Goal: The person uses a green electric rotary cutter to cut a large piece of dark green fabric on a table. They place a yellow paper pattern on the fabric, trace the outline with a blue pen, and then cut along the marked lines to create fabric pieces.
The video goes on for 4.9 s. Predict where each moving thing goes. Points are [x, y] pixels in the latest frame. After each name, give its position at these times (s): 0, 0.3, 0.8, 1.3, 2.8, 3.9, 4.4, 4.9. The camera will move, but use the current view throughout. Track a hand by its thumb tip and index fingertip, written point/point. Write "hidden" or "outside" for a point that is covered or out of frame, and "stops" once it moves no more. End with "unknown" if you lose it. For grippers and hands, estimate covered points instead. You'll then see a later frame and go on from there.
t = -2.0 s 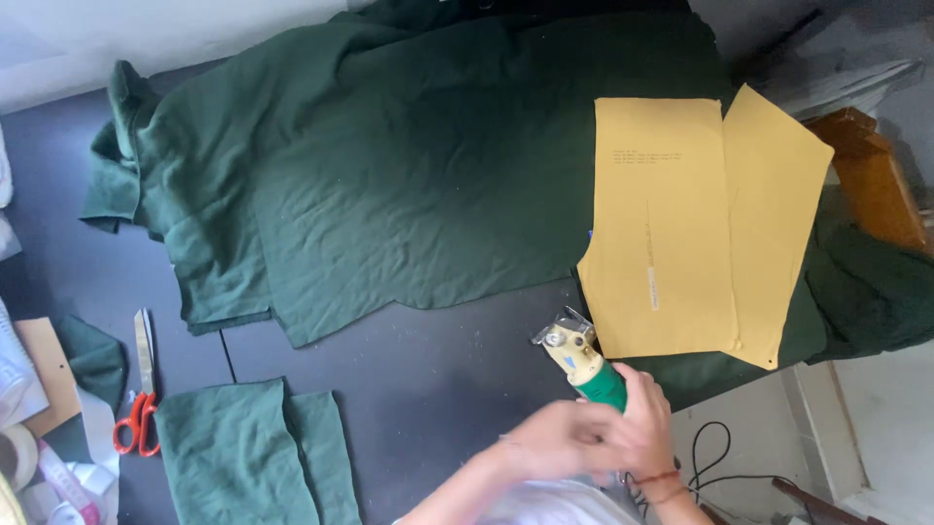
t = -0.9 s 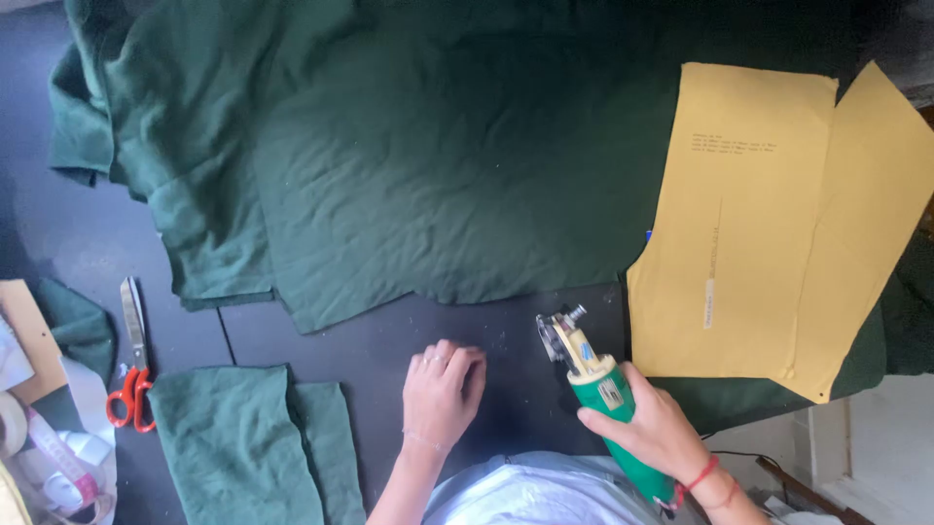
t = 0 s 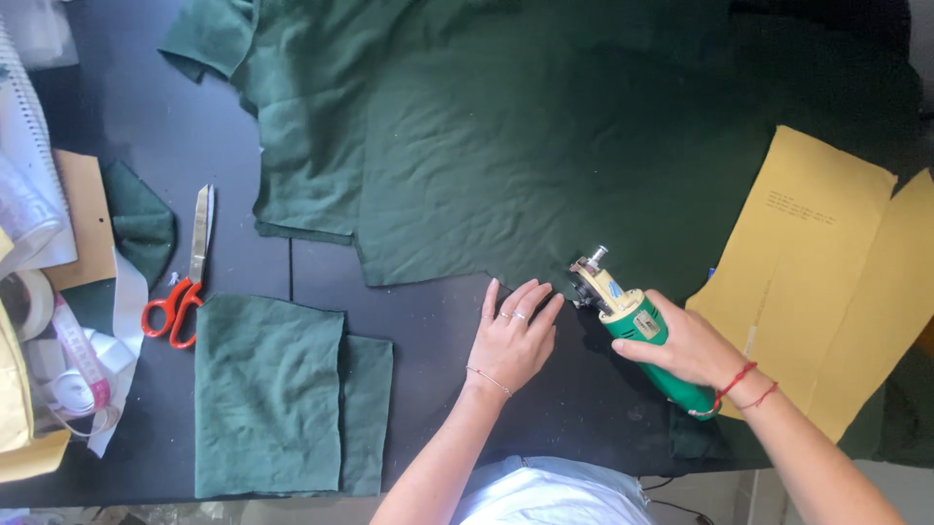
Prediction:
green electric rotary cutter: [639, 328] [632, 297] [574, 260] [462, 245] [317, 255] [387, 236] [613, 424] [698, 408]
large dark green fabric: [540, 146] [540, 146] [540, 146] [540, 146] [540, 146] [564, 116] [554, 126] [554, 126]
left hand: [550, 323]/[562, 296] [548, 322]/[557, 300] [542, 325]/[548, 299] [535, 330]/[542, 310] [309, 266]/[317, 229] [271, 202]/[269, 153] [404, 272]/[425, 231] [589, 342]/[624, 318]
right hand: [608, 349]/[629, 312] [605, 326]/[621, 284] [560, 295]/[564, 250] [446, 286]/[463, 240] [242, 225]/[330, 238] [355, 219]/[383, 221] [589, 421]/[597, 411] [685, 403]/[689, 398]

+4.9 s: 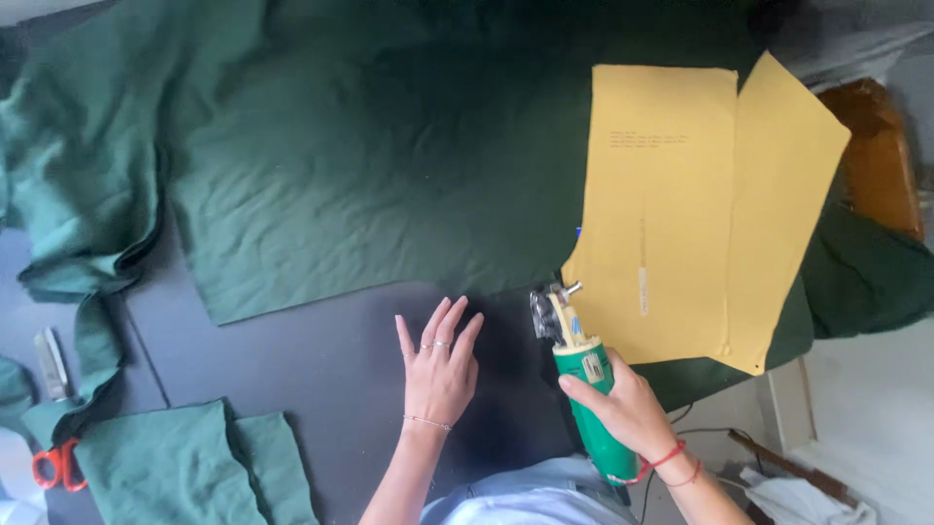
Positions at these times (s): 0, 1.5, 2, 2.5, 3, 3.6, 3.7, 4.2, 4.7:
green electric rotary cutter: [587, 379] [578, 257] [556, 180] [539, 126] [581, 195] [624, 237] [618, 236] [576, 248] [510, 268]
left hand: [461, 350]/[482, 317] [534, 311]/[540, 278] [530, 309]/[539, 281] [527, 307]/[537, 281] [532, 322]/[542, 288] [538, 333]/[551, 289] stops
right hand: [567, 380]/[582, 369] [545, 237]/[570, 243] [529, 160]/[546, 179] [509, 106]/[528, 125] [552, 191]/[562, 191] [654, 265]/[622, 238] [653, 260]/[618, 233] [608, 269]/[578, 243] [546, 288]/[519, 260]

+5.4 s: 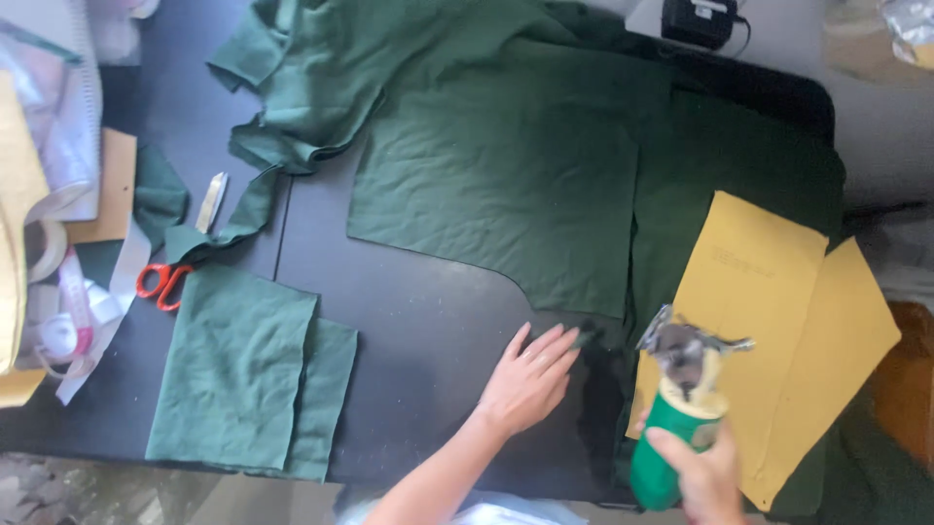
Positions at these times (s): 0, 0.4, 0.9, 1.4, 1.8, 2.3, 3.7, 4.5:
green electric rotary cutter: [682, 411] [560, 395] [541, 374] [468, 368] [396, 369] [392, 376] stops
wide yellow paper pattern: [832, 357] [832, 357] [832, 357] [832, 357] [832, 357] [812, 361] [662, 381] [494, 206]
small dark green fabric scrap: [572, 330] [304, 434] outside hidden hidden hidden hidden hidden
left hand: [564, 375]/[571, 355] [311, 494]/outside outside outside [385, 511]/[389, 521] [638, 363]/[643, 344] [535, 275]/[524, 233] [356, 201]/[348, 190]
right hand: [650, 432]/[659, 409] [537, 436]/[581, 404] [511, 403]/[550, 391] [420, 410]/[472, 390] [381, 417]/[416, 362] [742, 442]/[767, 440] [780, 348]/[763, 334] [590, 150]/[591, 137]

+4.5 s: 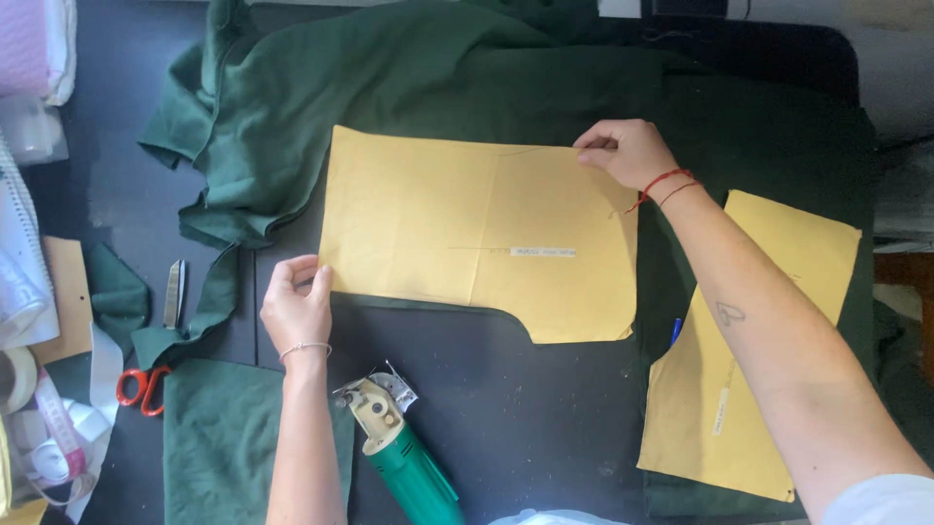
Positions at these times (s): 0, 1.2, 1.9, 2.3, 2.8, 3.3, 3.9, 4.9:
wide yellow paper pattern: [482, 233] [490, 239] [474, 257] [474, 249] [482, 243] [475, 241] [462, 232] [468, 217]
blue pen: [676, 331] [679, 324] [673, 307] [661, 273] [662, 279] [663, 277] [666, 270] [390, 142]
left hand: [327, 269]/[315, 259] [316, 275]/[314, 269] [312, 284]/[310, 279] [321, 281]/[311, 274] [323, 286]/[312, 275] [409, 209]/[366, 160] [409, 210]/[351, 156] [411, 217]/[366, 156]
right hand: [578, 162]/[577, 147] [659, 332]/[686, 326] [662, 290]/[649, 284] [628, 276]/[636, 259] [626, 283]/[636, 265] [631, 282]/[637, 263] [633, 256]/[633, 242] [368, 140]/[362, 131]

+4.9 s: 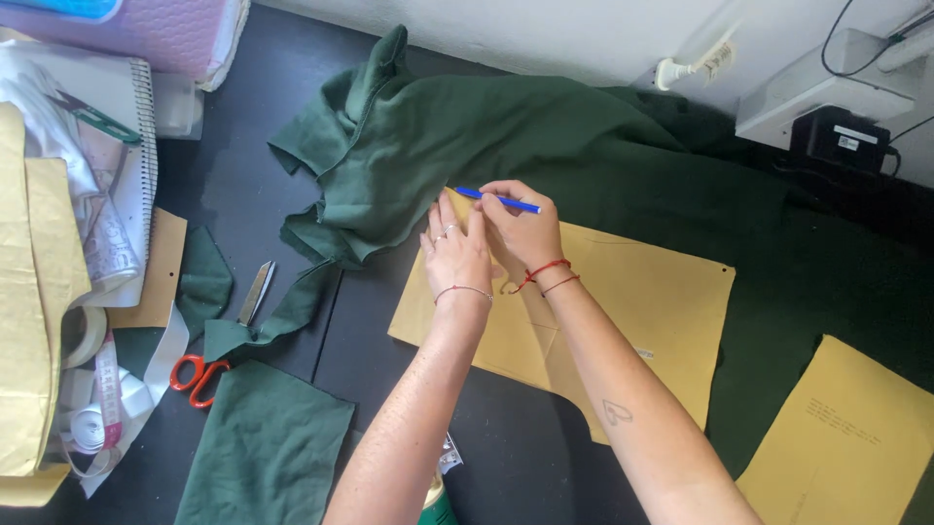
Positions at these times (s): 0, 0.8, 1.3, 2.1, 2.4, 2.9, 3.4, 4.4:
green electric rotary cutter: [439, 493] [439, 493] [439, 493] [439, 493] [429, 507] outside [785, 510] [834, 278]
wide yellow paper pattern: [598, 321] [598, 321] [577, 325] [135, 341] [209, 381] stops
blue pen: [496, 200] [745, 285] [833, 369] [841, 487] stops
left hand: [496, 276]/[472, 209] [499, 275]/[488, 200] [503, 267]/[507, 209] [138, 512]/[122, 491] outside outside outside [698, 412]/[696, 390]
right hand: [486, 199]/[483, 189] [732, 273]/[729, 266] [843, 348]/[827, 362] outside/[457, 512] outside/[457, 509] outside outside/[754, 509] [882, 313]/[812, 270]

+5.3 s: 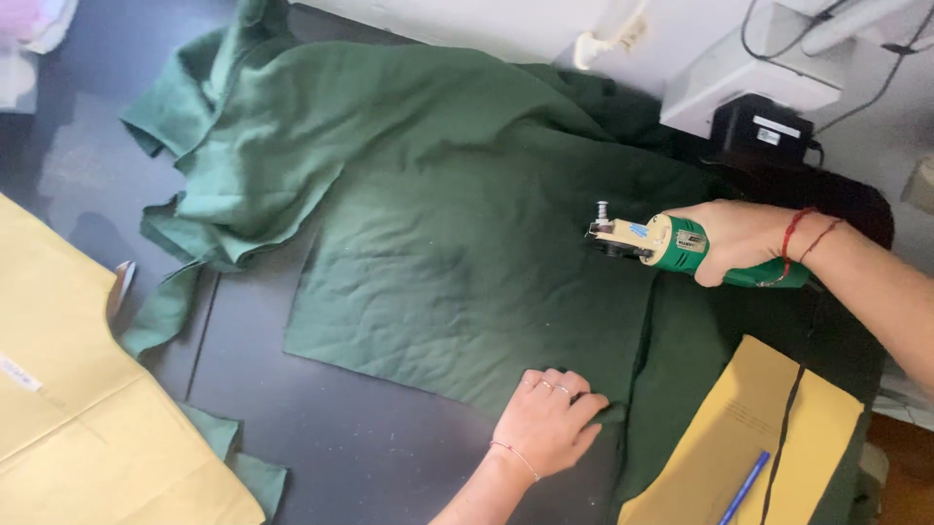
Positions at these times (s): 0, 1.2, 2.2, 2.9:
green electric rotary cutter: [682, 245] [547, 198] [448, 161] outside
left hand: [591, 424]/[601, 404] [377, 322]/[373, 286] [375, 323]/[366, 287] [350, 330]/[321, 293]
right hand: [711, 281]/[660, 249] [532, 248]/[525, 221] [405, 218]/[406, 183] outside

